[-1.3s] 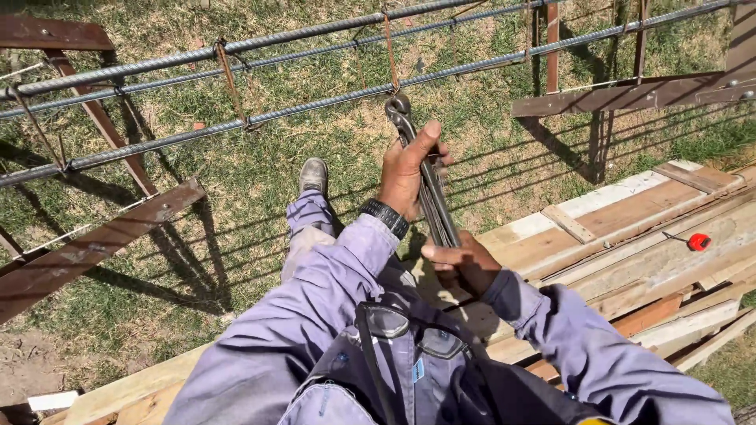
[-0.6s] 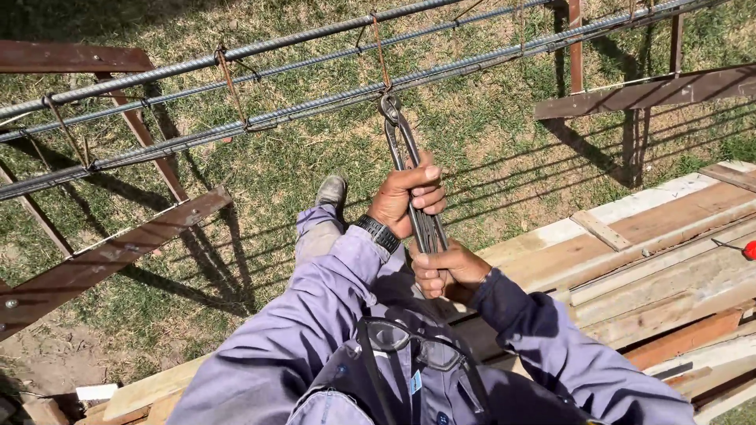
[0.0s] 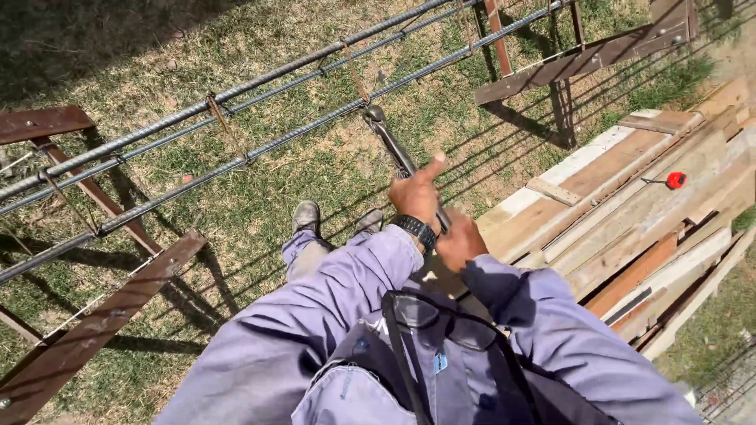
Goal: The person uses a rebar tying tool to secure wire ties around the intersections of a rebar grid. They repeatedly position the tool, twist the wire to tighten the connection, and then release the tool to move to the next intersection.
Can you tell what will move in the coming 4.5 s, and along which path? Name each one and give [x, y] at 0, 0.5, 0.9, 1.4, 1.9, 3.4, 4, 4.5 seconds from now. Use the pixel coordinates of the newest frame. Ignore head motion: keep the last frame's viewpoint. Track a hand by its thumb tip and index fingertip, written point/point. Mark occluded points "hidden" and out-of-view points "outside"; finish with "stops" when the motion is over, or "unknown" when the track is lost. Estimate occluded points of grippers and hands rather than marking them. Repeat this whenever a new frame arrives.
long steel tying pincers: [405, 166] [406, 174] [408, 166] [406, 175] [397, 169] outside [584, 253] [574, 261]
bundle of dark tie wires: hidden hidden hidden [430, 221] hidden [443, 229] [465, 260] [466, 259]
left hand: [445, 160]/[428, 174] [440, 180]/[425, 177] [444, 151]/[405, 172] [436, 158]/[422, 177] [434, 164]/[420, 180] [476, 206]/[456, 225] [506, 250]/[486, 266] [485, 286]/[477, 271]
right hand: [439, 236]/[440, 229] [421, 248]/[437, 223] [439, 230]/[449, 218] [419, 259]/[427, 252] [424, 246]/[432, 237] outside/[749, 334] [575, 235]/[558, 229] [565, 242]/[541, 247]

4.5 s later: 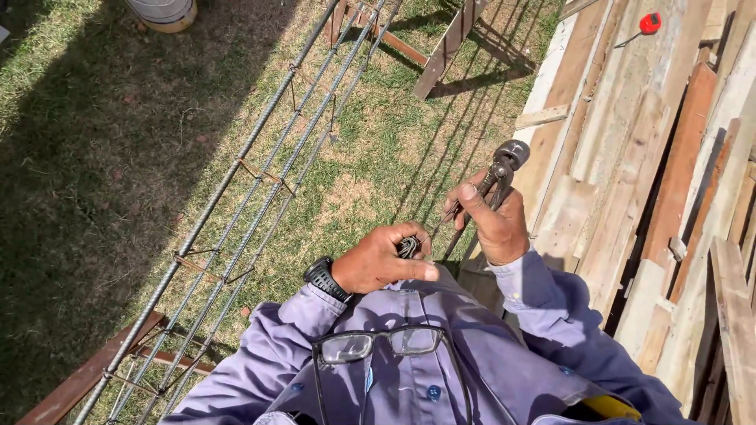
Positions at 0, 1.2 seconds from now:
long steel tying pincers: [486, 192] [522, 58]
bundle of dark tie wires: [408, 247] [501, 111]
left hand: [433, 258]/[426, 249] [494, 122]/[507, 146]
right hand: [464, 184]/[456, 199] [504, 38]/[507, 45]

